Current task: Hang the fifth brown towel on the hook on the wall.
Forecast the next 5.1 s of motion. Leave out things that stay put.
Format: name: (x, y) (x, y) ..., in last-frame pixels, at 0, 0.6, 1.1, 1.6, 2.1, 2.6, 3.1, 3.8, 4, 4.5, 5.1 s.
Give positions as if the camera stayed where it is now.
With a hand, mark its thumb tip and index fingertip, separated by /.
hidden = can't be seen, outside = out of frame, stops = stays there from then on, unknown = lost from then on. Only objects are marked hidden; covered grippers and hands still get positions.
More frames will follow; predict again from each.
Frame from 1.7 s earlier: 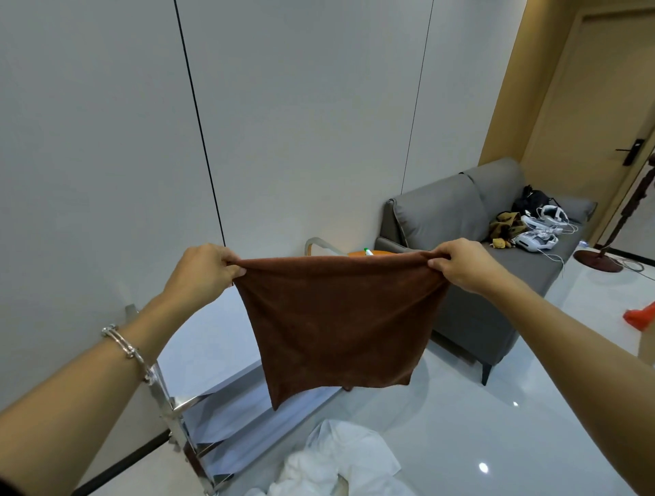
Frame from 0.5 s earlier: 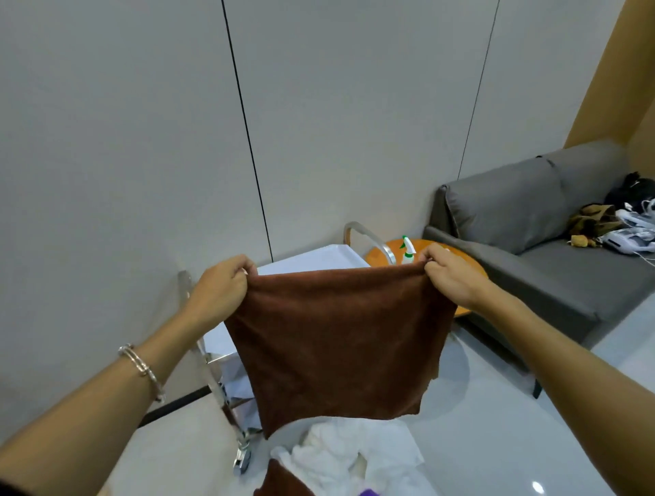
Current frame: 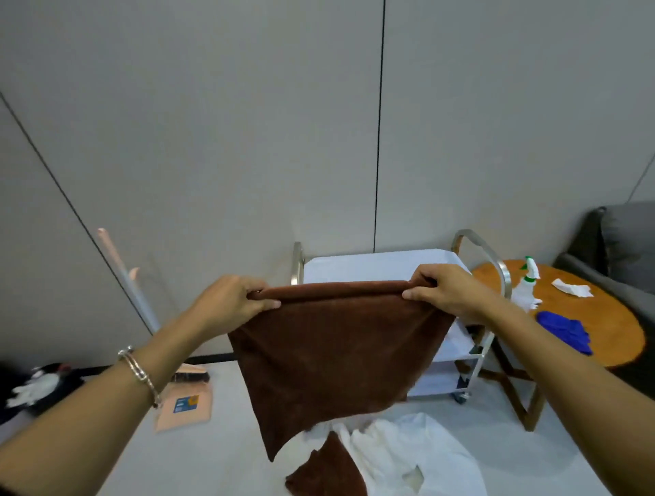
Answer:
brown towel with white tag: (336, 353) (62, 398) outside outside outside outside outside outside outside outside outside
left hand: (279, 302)/(269, 306) outside outside outside outside outside unknown
right hand: (401, 291)/(414, 294) (137, 289)/(155, 286) outside outside outside outside outside outside outside outside outside

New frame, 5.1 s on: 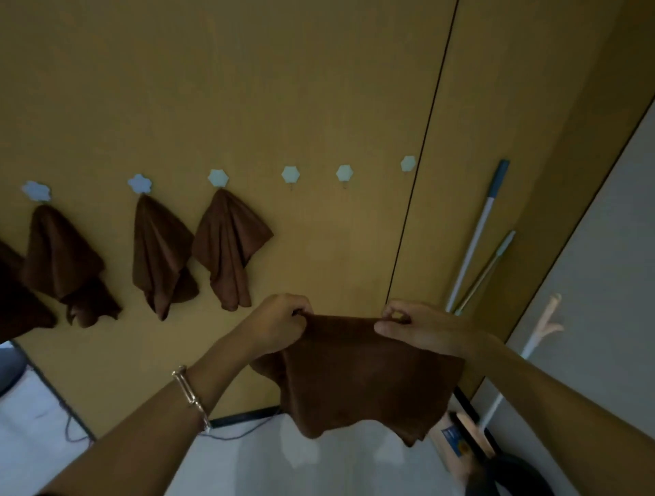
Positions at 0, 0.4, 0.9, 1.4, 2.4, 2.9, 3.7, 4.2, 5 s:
brown towel with white tag: (356, 373) (337, 309) (329, 231) (313, 215) (297, 195) (295, 198) (307, 207) (306, 206) (290, 227)
left hand: (298, 316)/(308, 327) (324, 274)/(324, 277) (305, 225)/(304, 231) (293, 204)/(292, 209) (285, 187)/(284, 189) (286, 196)/(289, 188) (293, 203)/(288, 184) (302, 221)/(285, 203) (220, 297)/(219, 300)
right hand: (374, 320)/(380, 328) (355, 274)/(360, 280) (328, 226)/(327, 229) (305, 203)/(306, 207) (298, 192)/(293, 193) (296, 194)/(290, 189) (295, 204)/(293, 182) (294, 240)/(292, 228) (227, 306)/(225, 313)

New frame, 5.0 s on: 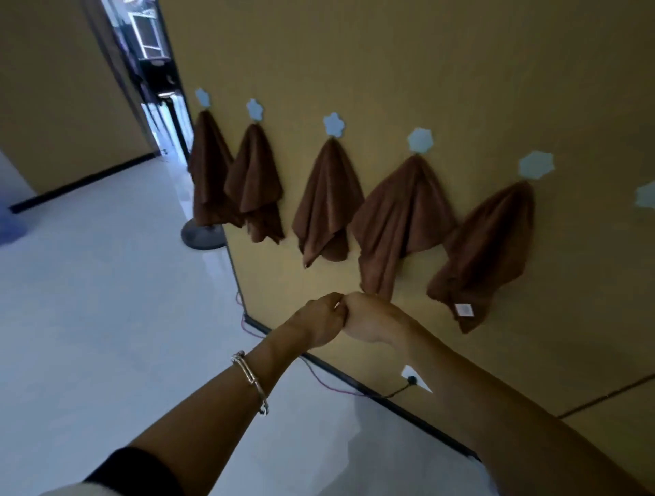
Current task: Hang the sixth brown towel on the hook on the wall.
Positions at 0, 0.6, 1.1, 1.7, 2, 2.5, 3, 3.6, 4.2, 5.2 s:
left hand: (345, 301)/(346, 299) outside outside outside unknown
right hand: (347, 316)/(343, 320) outside outside outside outside unknown

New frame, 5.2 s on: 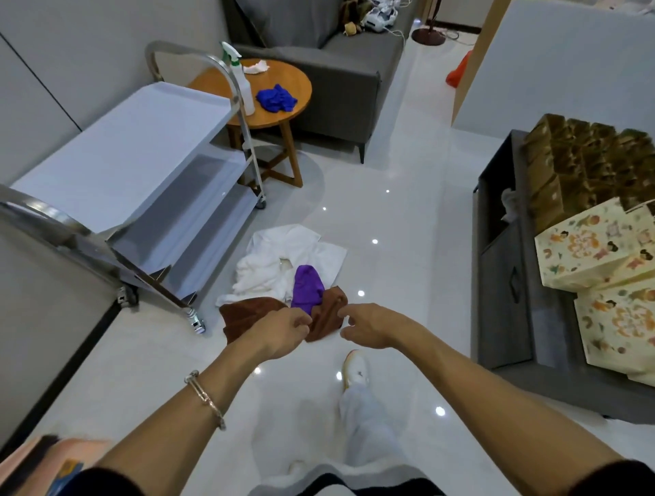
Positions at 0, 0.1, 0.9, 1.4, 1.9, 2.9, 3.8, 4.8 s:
brown towel: (327, 312) (327, 312) (327, 312) (327, 312) (327, 312) (317, 285) (287, 51) (286, 68)
left hand: (306, 324)/(311, 318) (306, 299)/(310, 294) (316, 283)/(318, 284) (310, 298)/(311, 296) (308, 319)/(310, 317) (307, 292)/(308, 292) (273, 76)/(260, 56) (196, 26)/(194, 11)
right hand: (346, 328)/(341, 322) (339, 303)/(336, 298) (325, 291)/(320, 291) (330, 309)/(326, 306) (336, 314)/(335, 311) (319, 276)/(320, 276) outside outside

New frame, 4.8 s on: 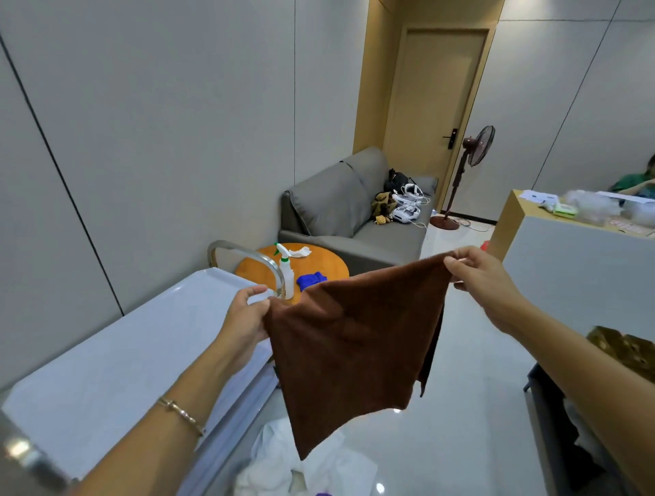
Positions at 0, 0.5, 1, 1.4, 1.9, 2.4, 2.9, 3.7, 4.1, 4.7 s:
brown towel: (353, 343) (320, 367) (289, 359) (303, 345) (266, 397) outside hidden hidden hidden hidden
left hand: (268, 302)/(269, 287) (194, 315)/(212, 303) (155, 328)/(169, 305) (169, 340)/(168, 318) (90, 435)/(85, 424) outside unknown
right hand: (444, 255)/(440, 260) (406, 275)/(397, 276) (378, 278)/(365, 271) (376, 265)/(364, 256) (313, 281)/(318, 281) (203, 328)/(210, 331) outside unknown

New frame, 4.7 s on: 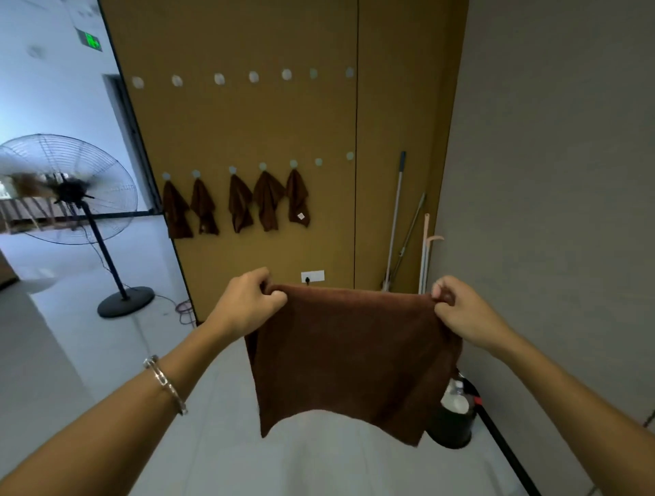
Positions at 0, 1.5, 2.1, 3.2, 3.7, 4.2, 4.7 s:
brown towel: (350, 358) (294, 254) (298, 235) (314, 200) (330, 190) (332, 188) (322, 179)
left hand: (282, 292)/(273, 295) (271, 232)/(262, 226) (284, 210)/(282, 214) (309, 188)/(306, 188) (325, 179)/(324, 182) (330, 174)/(329, 178) (319, 166)/(318, 171)
right hand: (439, 307)/(435, 303) (325, 227)/(329, 221) (324, 214)/(321, 213) (323, 185)/(326, 188) (335, 177)/(341, 182) (336, 176)/(336, 179) (324, 166)/(324, 166)

